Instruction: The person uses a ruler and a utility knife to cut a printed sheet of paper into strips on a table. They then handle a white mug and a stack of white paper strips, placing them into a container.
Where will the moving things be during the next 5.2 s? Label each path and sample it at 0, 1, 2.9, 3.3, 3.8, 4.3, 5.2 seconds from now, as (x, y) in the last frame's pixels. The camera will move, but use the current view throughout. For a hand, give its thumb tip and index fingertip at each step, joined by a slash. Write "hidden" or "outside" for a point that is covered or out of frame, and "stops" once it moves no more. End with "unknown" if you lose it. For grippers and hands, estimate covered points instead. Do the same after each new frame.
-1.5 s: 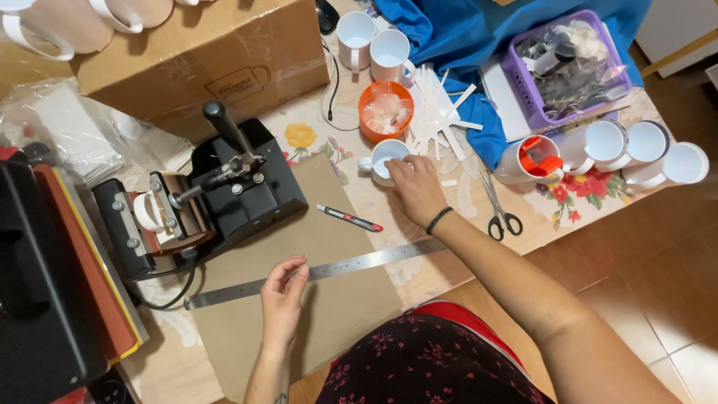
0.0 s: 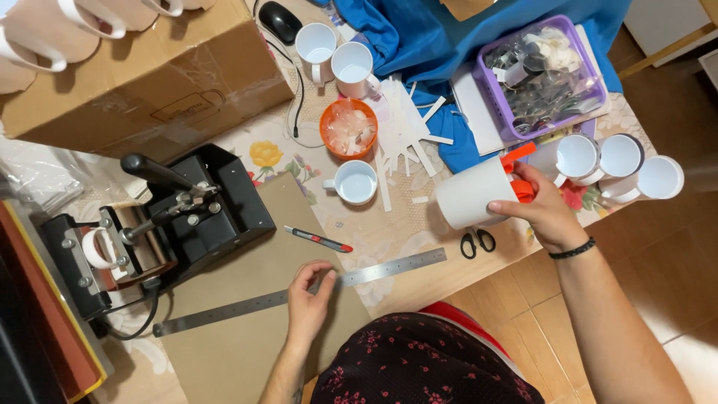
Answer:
white mug with red ribbon inside: (480, 193) (401, 233) outside (332, 12) (302, 104) (343, 122) outside
left hand: (331, 274)/(332, 268) (369, 276)/(333, 230) (294, 346)/(289, 341) (329, 191)/(246, 129) (306, 204)/(236, 135) (280, 190)/(262, 161) (281, 327)/(279, 319)
right hand: (492, 205)/(496, 165) (397, 263)/(419, 193) (312, 0)/outside (374, 10)/outside (363, 86)/outside (402, 99)/(312, 25) outside

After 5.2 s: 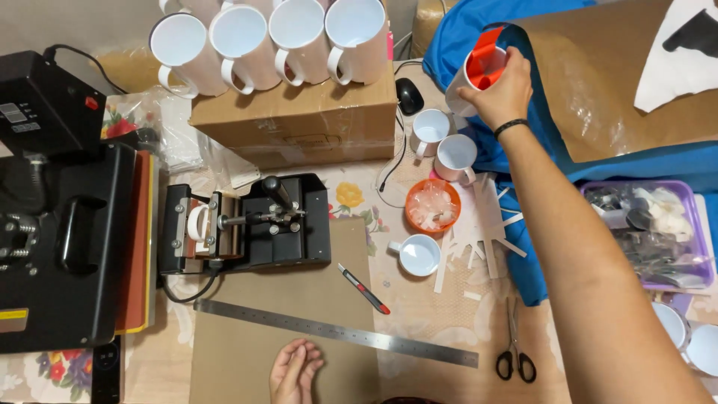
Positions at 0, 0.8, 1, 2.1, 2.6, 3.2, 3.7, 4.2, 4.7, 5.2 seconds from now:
white mug with red ribbon inside: (476, 81) (465, 94) (463, 94) (466, 102) stops
red and black utility knife: (365, 290) (365, 290) (365, 290) (365, 290) (349, 281) (321, 342) (335, 357) (445, 379) (506, 313) (453, 311)
left hand: (302, 350)/(303, 341) (290, 381)/(293, 373) (287, 384)/(290, 376) (303, 354)/(305, 346) (288, 353)/(292, 344) (243, 372)/(244, 349) (263, 382)/(257, 335) (279, 375)/(259, 329) stops
right hand: (458, 91)/(508, 48) (449, 107)/(485, 78) (447, 110)/(481, 76) (369, 322)/(374, 314) (356, 288)/(365, 282) (341, 320)/(335, 315) (356, 324)/(349, 334) (454, 329)/(442, 359) (491, 292)/(483, 305) (434, 313)/(434, 301)

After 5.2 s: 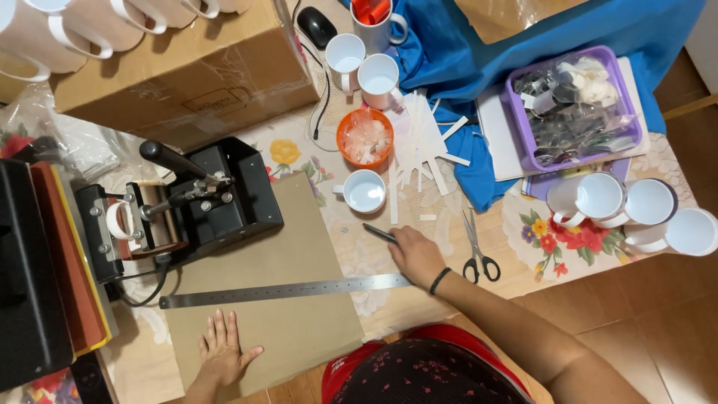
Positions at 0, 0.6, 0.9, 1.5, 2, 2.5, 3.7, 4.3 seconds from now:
red and black utility knife: (385, 236) (359, 228) stops
bunch of white paper strips: (421, 140) (421, 140) (421, 140) (429, 147) (416, 152) (356, 235) (347, 229) (428, 185)
left hand: (263, 344)/(230, 311) (388, 251)/(389, 229) (421, 195)/(405, 167) (442, 186)/(439, 181) (391, 200)/(395, 186) (348, 216)/(360, 207) (341, 212)/(356, 207) (384, 183)/(399, 182)
right hand: (391, 246)/(389, 235) (403, 156)/(429, 125) (430, 163)/(449, 127) (490, 155)/(494, 156) (396, 223)/(393, 219) (392, 166)/(432, 128) (395, 160)/(407, 157) (410, 189)/(409, 195)

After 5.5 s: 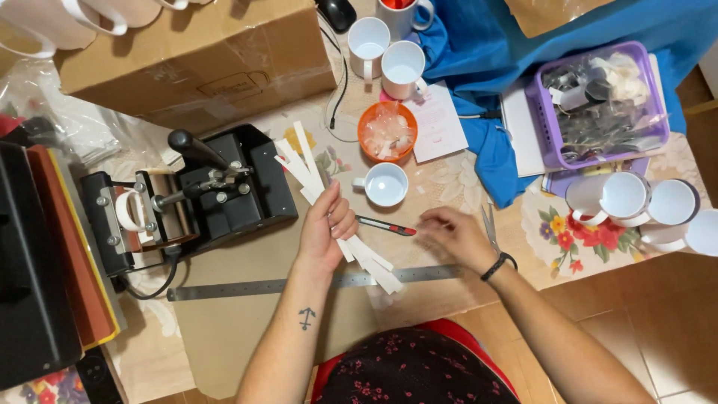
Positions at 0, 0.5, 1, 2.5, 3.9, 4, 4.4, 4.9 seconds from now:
bunch of white paper strips: (334, 213) (329, 216) (315, 226) (323, 217) (406, 278) (408, 280) (408, 279) (396, 280)
small white paper scrap: hidden (446, 208) (402, 134) hidden hidden hidden hidden hidden
left hand: (332, 178)/(327, 214) (333, 186)/(322, 216) (320, 195)/(309, 226) (341, 199)/(325, 220) (373, 253)/(390, 228) (373, 269)/(384, 239) (363, 262)/(370, 250) (379, 302)/(382, 243)
right hand: (421, 232)/(420, 216) (447, 215)/(447, 207) (409, 134)/(407, 124) outside (375, 280)/(372, 284) (375, 281)/(380, 289) (380, 274)/(376, 279) (369, 275)/(388, 294)

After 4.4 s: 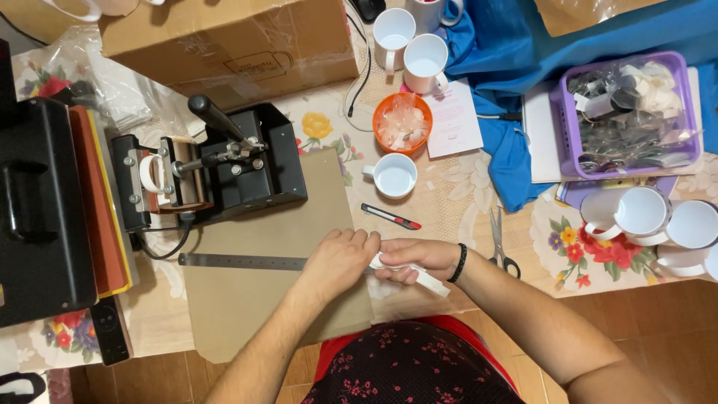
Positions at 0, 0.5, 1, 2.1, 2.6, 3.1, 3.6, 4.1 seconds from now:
bunch of white paper strips: (406, 269) (392, 265) (379, 250) (379, 224) (388, 220) (373, 224) stops
left hand: (365, 249)/(373, 239) (371, 284)/(383, 229) (356, 223)/(377, 218) (379, 228)/(385, 209) (374, 228)/(384, 208) (376, 223)/(344, 183) (369, 239)/(370, 241) (373, 228)/(376, 234)
right hand: (378, 259)/(374, 265) (366, 259)/(383, 279) (361, 236)/(366, 259) (371, 227)/(364, 224) (384, 222)/(373, 206) (384, 224)/(372, 215) (384, 230)/(372, 206) (382, 229)/(369, 217)

